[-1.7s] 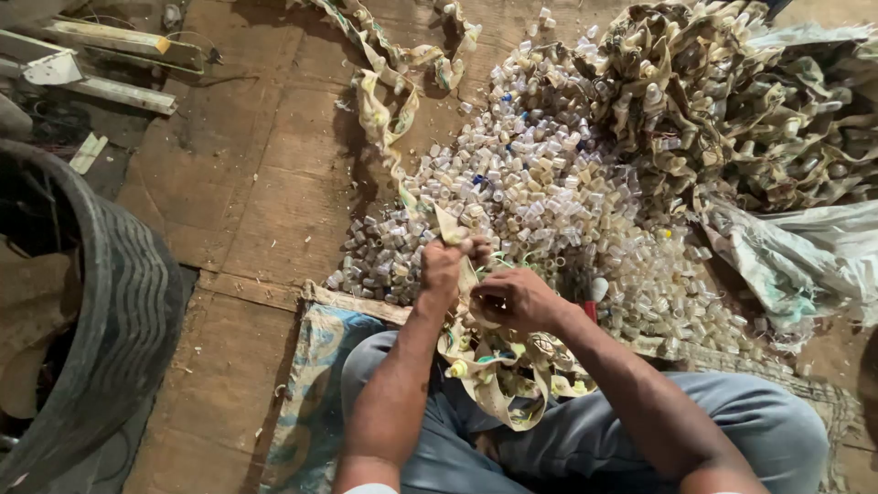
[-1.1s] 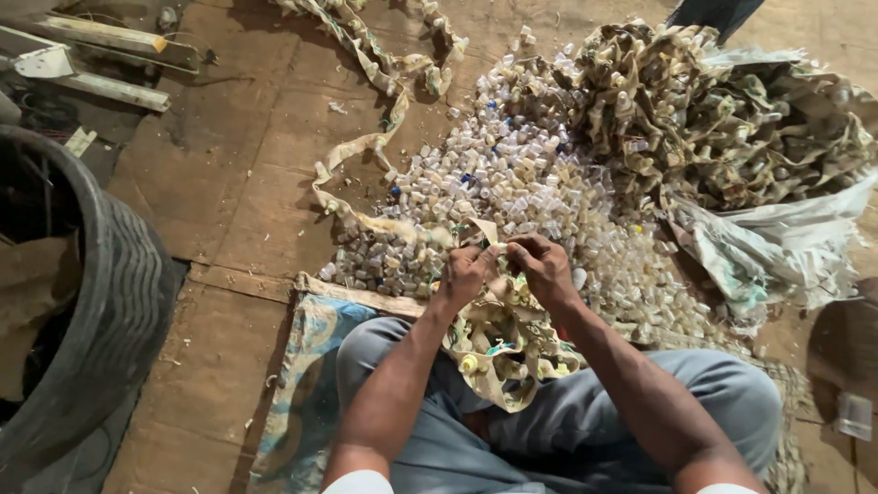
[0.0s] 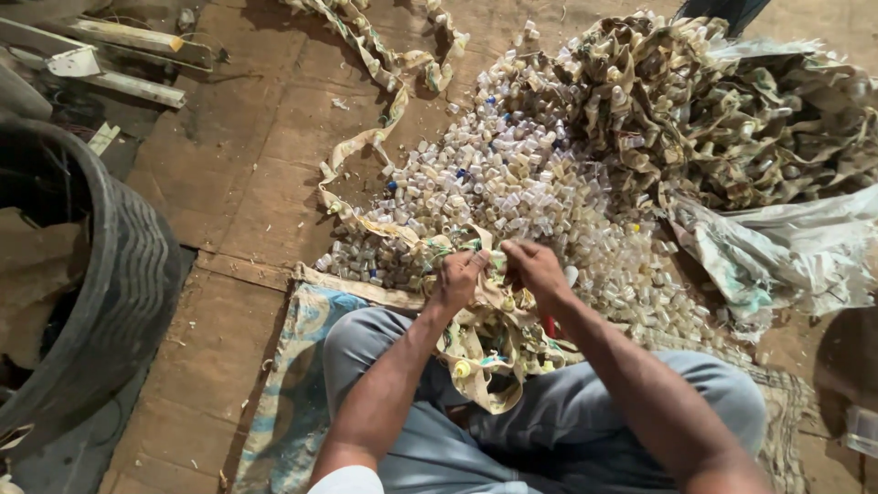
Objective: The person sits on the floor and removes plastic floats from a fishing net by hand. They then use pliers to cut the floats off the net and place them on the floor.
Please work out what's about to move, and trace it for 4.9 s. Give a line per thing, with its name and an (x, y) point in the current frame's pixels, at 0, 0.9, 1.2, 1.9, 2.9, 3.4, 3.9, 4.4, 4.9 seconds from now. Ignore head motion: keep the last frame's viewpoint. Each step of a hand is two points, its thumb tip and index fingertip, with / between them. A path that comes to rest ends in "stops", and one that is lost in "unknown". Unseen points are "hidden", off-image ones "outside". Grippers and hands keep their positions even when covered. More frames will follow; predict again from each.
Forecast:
long beige net strip with plastic floats: (494, 288) (481, 288) (473, 284) (452, 286) (468, 284) (494, 302) (459, 291) (495, 286) (486, 278)
left hand: (482, 250)/(476, 276) (461, 246)/(471, 260) (462, 239)/(462, 240) (445, 238)/(458, 238) (455, 242)/(463, 232) (496, 291)/(504, 297) (460, 234)/(458, 216) (485, 259)/(476, 219) (478, 243)/(477, 233)
right hand: (508, 247)/(503, 257) (482, 255)/(480, 247) (483, 256)/(487, 237) (463, 289)/(460, 280) (491, 248)/(480, 259) (500, 241)/(495, 220) (468, 286)/(457, 277) (489, 241)/(488, 245) (489, 243)/(492, 241)

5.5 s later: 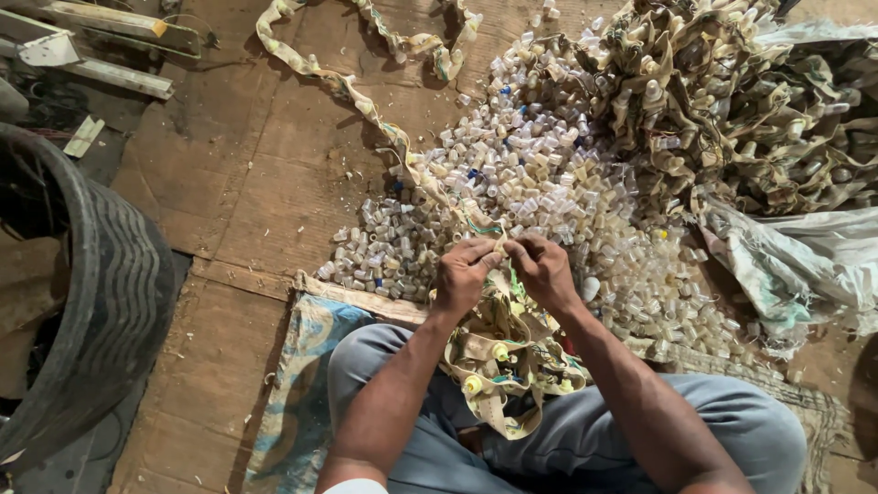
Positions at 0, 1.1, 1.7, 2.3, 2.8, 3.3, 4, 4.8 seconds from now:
left hand: (497, 254)/(495, 240) (497, 253)/(487, 259) (488, 246)/(491, 251) (490, 271)/(501, 269) (501, 256)/(492, 257) (494, 252)/(494, 252) (490, 250)/(491, 251) (503, 286)/(504, 280)
right hand: (510, 246)/(508, 252) (510, 246)/(508, 250) (503, 256)/(499, 249) (528, 236)/(530, 221) (511, 247)/(508, 247) (514, 240)/(514, 247) (511, 253)/(508, 251) (520, 238)/(507, 242)

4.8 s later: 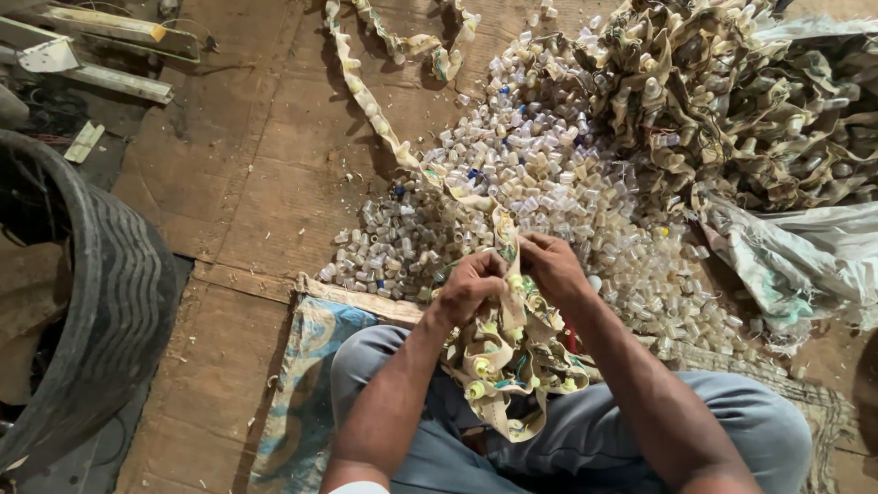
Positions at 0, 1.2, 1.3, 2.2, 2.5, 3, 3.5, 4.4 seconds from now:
long beige net strip with plastic floats: (512, 294) (491, 291) (493, 294) (498, 289) (512, 303) (495, 299) (509, 285) (490, 299)
left hand: (502, 285)/(503, 279) (486, 244)/(485, 241) (485, 243)/(479, 236) (484, 253)/(484, 247) (494, 268)/(496, 265) (480, 251)/(467, 242) (483, 243)/(492, 251) (491, 245)/(491, 251)
right hand: (519, 237)/(506, 242) (500, 255)/(500, 256) (501, 255)/(500, 252) (544, 238)/(542, 216) (508, 250)/(510, 237) (508, 250)/(496, 243) (522, 248)/(511, 245) (505, 245)/(504, 260)

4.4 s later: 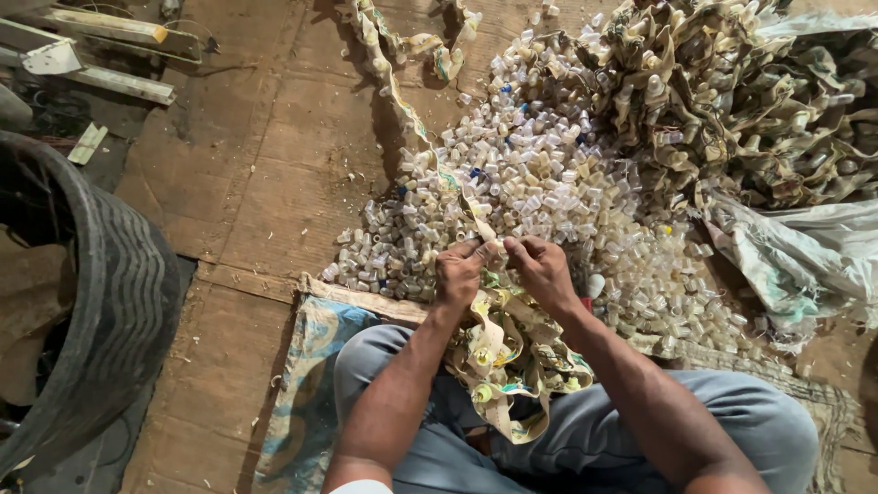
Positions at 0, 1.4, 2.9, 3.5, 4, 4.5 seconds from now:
left hand: (492, 245)/(492, 251) (490, 244)/(493, 252) (486, 237)/(491, 241) (489, 244)/(495, 251) (488, 244)/(492, 251) (517, 278)/(517, 281)
right hand: (506, 244)/(505, 259) (507, 251)/(504, 246) (505, 254)/(504, 249) (506, 250)/(505, 246) (527, 243)/(522, 236) (527, 238)/(520, 231)

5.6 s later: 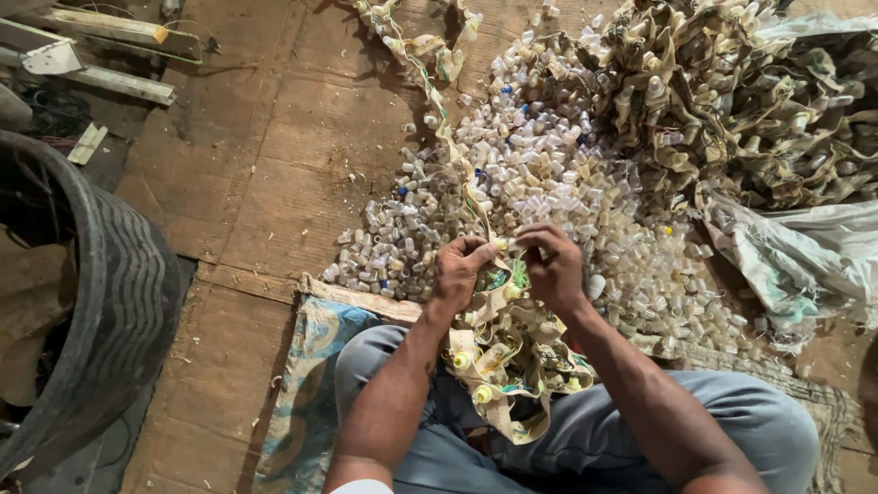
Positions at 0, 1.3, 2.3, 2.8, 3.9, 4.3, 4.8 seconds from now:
left hand: (491, 247)/(491, 247) (515, 281)/(515, 274) (497, 245)/(500, 249) (492, 242)/(489, 242) (496, 245)/(499, 249) (497, 254)/(501, 255) (500, 253)/(500, 251)
right hand: (527, 248)/(519, 241) (532, 228)/(525, 226) (519, 243)/(518, 238) (525, 252)/(519, 245) (513, 255)/(516, 237) (554, 238)/(547, 213) (520, 244)/(518, 239)

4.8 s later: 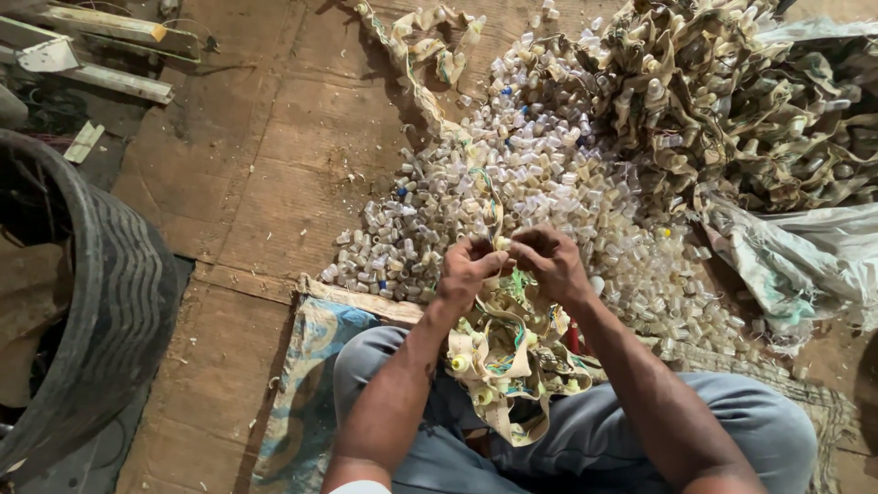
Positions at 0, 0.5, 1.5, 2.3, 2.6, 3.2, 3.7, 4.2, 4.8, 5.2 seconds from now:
long beige net strip with plastic floats: (502, 294) (500, 296) (486, 284) (505, 293) (506, 295) (500, 289) (497, 287) (491, 288) (512, 296) (499, 291)
left hand: (499, 253)/(499, 251) (489, 247)/(497, 253) (478, 250)/(498, 253) (501, 258)/(499, 253) (498, 261)/(496, 260) (496, 262)/(498, 261) (495, 260)/(496, 258) (492, 259)/(494, 257) (506, 278)/(510, 282) (492, 246)/(490, 247)
right hand: (519, 245)/(516, 240) (509, 260)/(506, 248) (528, 237)/(530, 223) (516, 241)/(519, 252) (509, 254)/(514, 247) (516, 244)/(516, 249) (511, 251)/(513, 245) (533, 239)/(531, 227) (520, 239)/(517, 243) (508, 251)/(511, 249)

